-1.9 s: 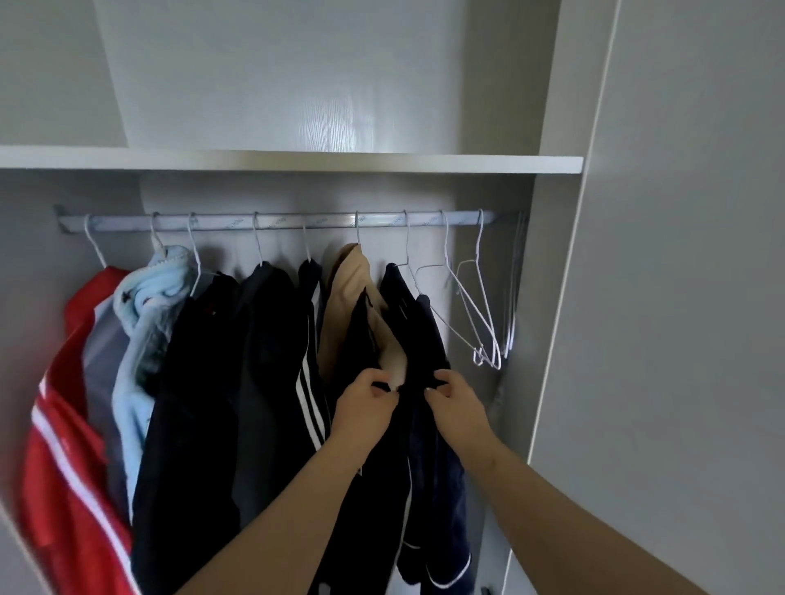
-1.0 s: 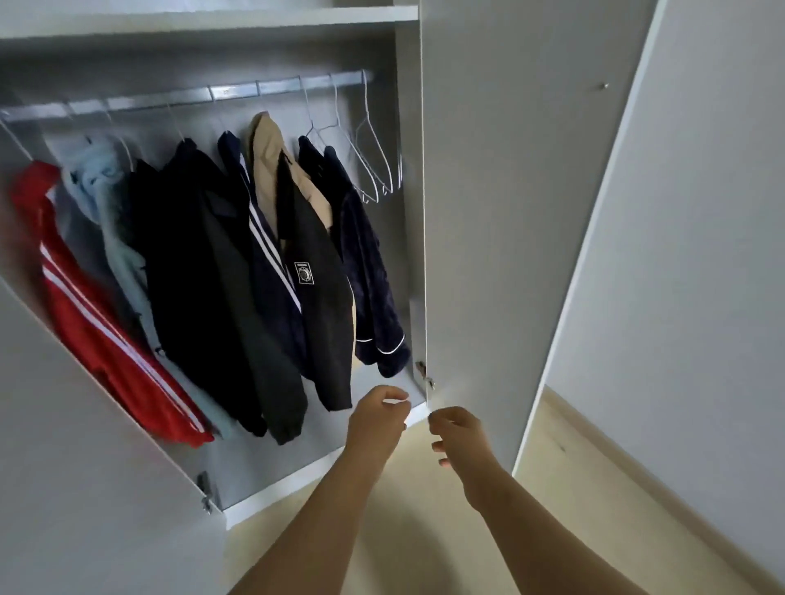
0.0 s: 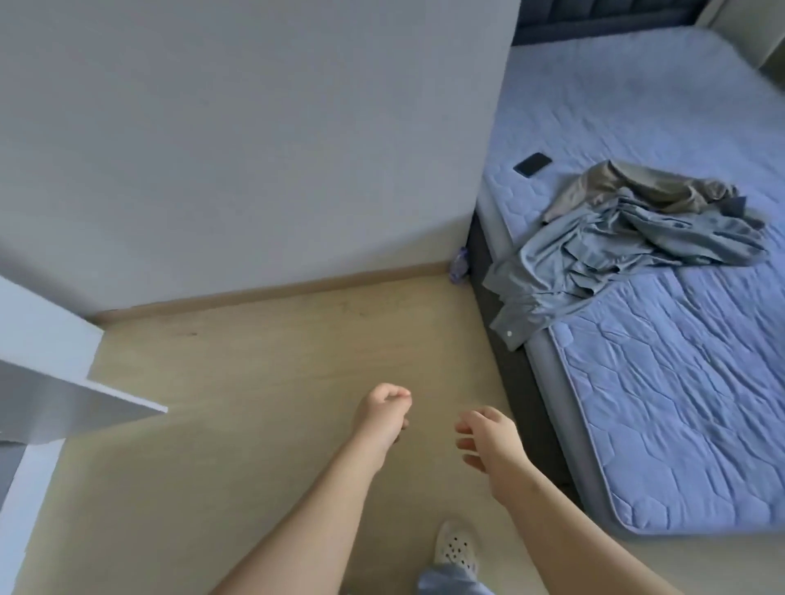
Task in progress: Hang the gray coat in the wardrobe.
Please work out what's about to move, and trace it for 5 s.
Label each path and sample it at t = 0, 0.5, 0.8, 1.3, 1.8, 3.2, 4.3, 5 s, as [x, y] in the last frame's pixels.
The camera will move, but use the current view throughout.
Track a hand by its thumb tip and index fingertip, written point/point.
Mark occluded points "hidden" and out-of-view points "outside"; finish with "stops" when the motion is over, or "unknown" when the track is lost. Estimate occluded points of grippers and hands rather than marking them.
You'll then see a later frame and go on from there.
gray coat: [601, 249] [601, 249] [601, 249] [601, 249] [594, 254] [595, 285] [608, 221] [664, 39]
left hand: [403, 397]/[410, 397] [525, 315]/[537, 314] [541, 244]/[550, 245] [551, 252]/[555, 255] [562, 280]/[568, 261] [574, 272]/[565, 256] [626, 172]/[629, 166] outside
right hand: [462, 417]/[457, 419] [586, 366]/[584, 363] [584, 289]/[582, 287] [582, 283]/[577, 284] [594, 282]/[616, 271] [580, 325]/[571, 322] [638, 177]/[638, 181] outside

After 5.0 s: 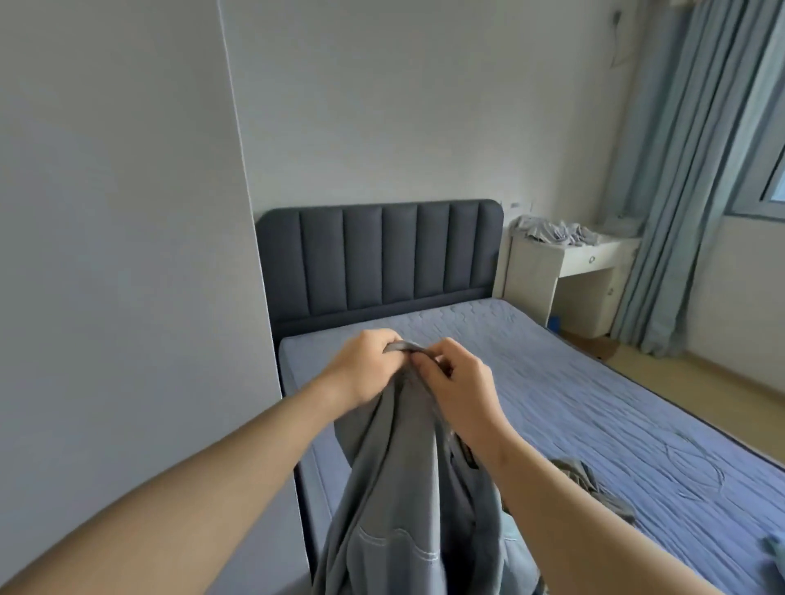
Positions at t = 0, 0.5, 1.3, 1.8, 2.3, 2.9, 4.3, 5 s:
gray coat: [411, 485] [173, 423] hidden hidden hidden hidden hidden hidden
left hand: [404, 346]/[403, 357] outside unknown
right hand: [412, 355]/[417, 368] [180, 318]/[192, 346] unknown

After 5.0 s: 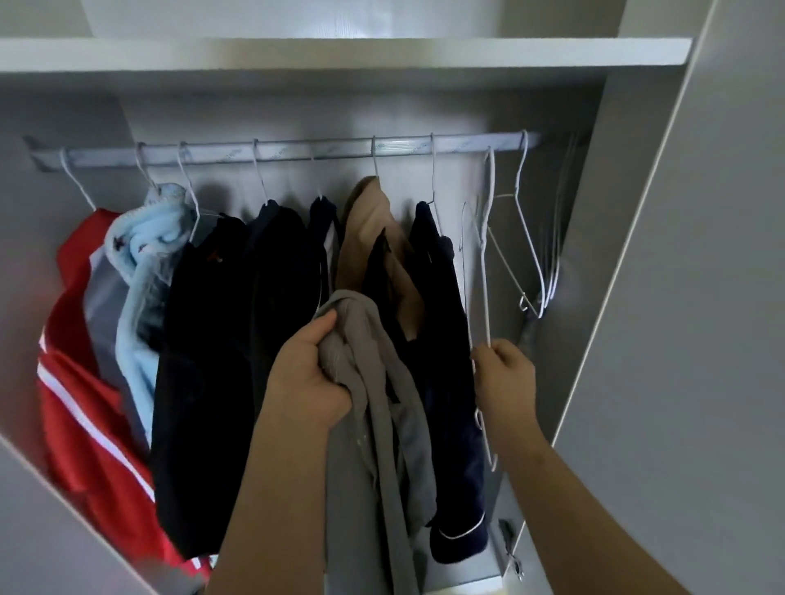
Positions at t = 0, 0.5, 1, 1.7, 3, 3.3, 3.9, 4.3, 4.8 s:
gray coat: [374, 448] [393, 547] [397, 541] [359, 575] [442, 567] [411, 523] [344, 498] [333, 534] [356, 545]
white wire hanger: [483, 319] [544, 463] [528, 464] [530, 501] [554, 422] [514, 317] [432, 348] [370, 407] [391, 455]
left hand: [344, 311]/[368, 303] [368, 375]/[403, 384] [343, 332]/[348, 323] [274, 323]/[295, 309] [478, 355]/[439, 364] [415, 267]/[402, 273] [311, 260]/[331, 283] [263, 324]/[205, 364] [334, 360]/[298, 361]
right hand: [475, 355]/[484, 368] [541, 428]/[554, 462] [584, 429]/[637, 509] [562, 434]/[643, 491] [623, 351]/[637, 362] [551, 418]/[564, 418] [487, 455]/[485, 473] [525, 413]/[533, 444] [516, 394]/[535, 424]

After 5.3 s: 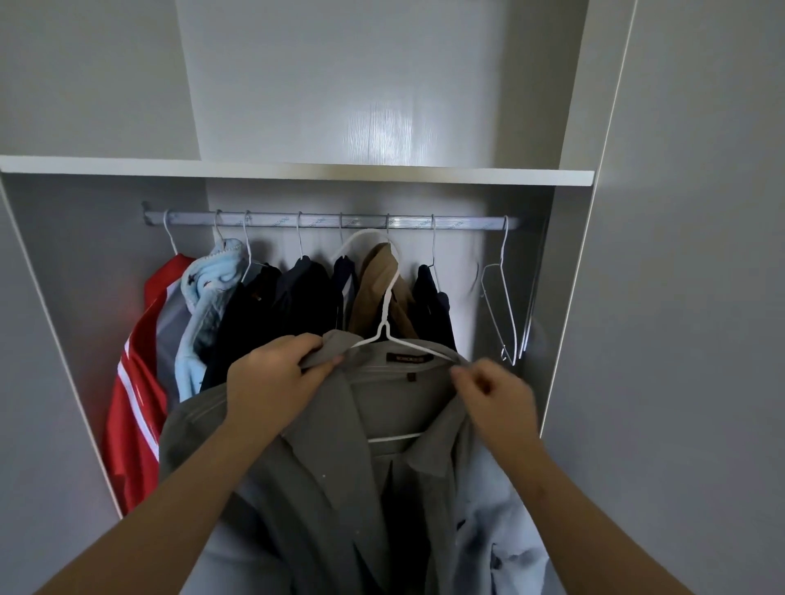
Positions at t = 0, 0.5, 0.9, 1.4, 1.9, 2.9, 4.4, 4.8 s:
gray coat: [362, 478] [373, 483] [416, 489] [425, 489] [440, 503] [516, 563] [490, 395] [490, 360]
white wire hanger: [386, 386] [394, 415] [430, 415] [456, 417] [494, 425] [597, 497] [480, 261] [470, 233]
dark blue pajamas: [432, 313] [432, 313] [432, 313] [432, 313] [432, 313] [432, 313] [425, 353] [429, 348]
left hand: [337, 350]/[322, 356] [337, 352]/[312, 378] [395, 380]/[376, 387] [430, 387]/[404, 392] [422, 393]/[396, 402] [477, 402]/[480, 406] [440, 294]/[436, 287] [439, 279]/[440, 277]
right hand: [451, 366]/[466, 394] [466, 366]/[469, 410] [496, 364]/[496, 412] [483, 348]/[484, 390] [487, 366]/[490, 396] [568, 459]/[572, 475] [478, 274]/[485, 279] [471, 241]/[475, 244]

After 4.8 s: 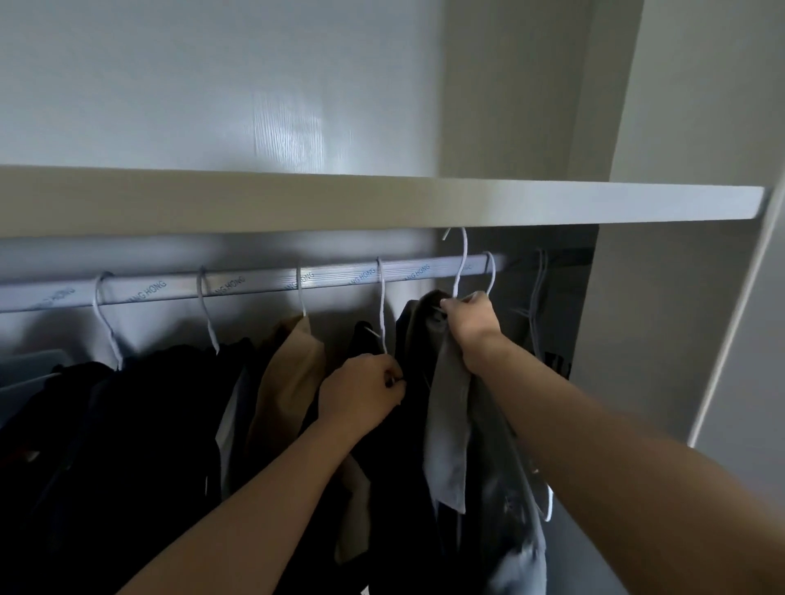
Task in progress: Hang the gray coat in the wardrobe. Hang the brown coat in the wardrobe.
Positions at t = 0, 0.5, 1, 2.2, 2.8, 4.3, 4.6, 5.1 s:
gray coat: [472, 454] [472, 467] [465, 484] [474, 573] [474, 573] hidden hidden hidden
white wire hanger: [456, 294] [438, 315] [441, 329] [612, 548] hidden hidden hidden hidden
dark blue pajamas: [392, 478] [394, 478] [398, 499] [390, 496] [390, 496] hidden hidden hidden
right hand: [446, 299]/[451, 302] [431, 323]/[445, 318] [436, 346]/[448, 355] unknown

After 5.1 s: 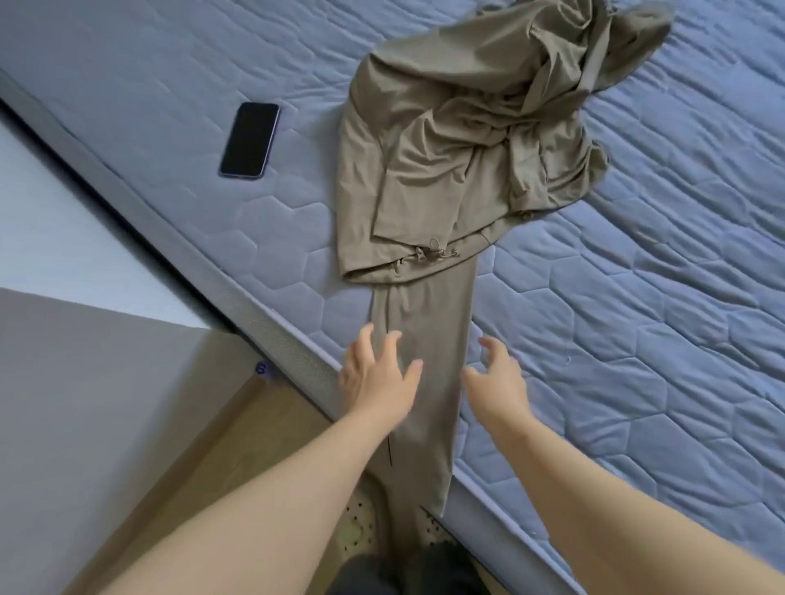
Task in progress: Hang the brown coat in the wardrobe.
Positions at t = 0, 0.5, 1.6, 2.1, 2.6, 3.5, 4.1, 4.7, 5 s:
brown zip coat: [460, 159] [439, 211] [467, 279] [473, 327] [472, 362] hidden hidden hidden hidden
left hand: [416, 353]/[397, 328] [376, 261]/[398, 248] [438, 379]/[442, 368] [451, 325]/[412, 278] [456, 329]/[447, 281] [93, 423]/[99, 353] unknown
right hand: [469, 364]/[477, 335] [458, 310]/[470, 259] [477, 282]/[527, 237] [451, 438]/[455, 460] [485, 322]/[492, 288] [144, 318]/[129, 344] unknown

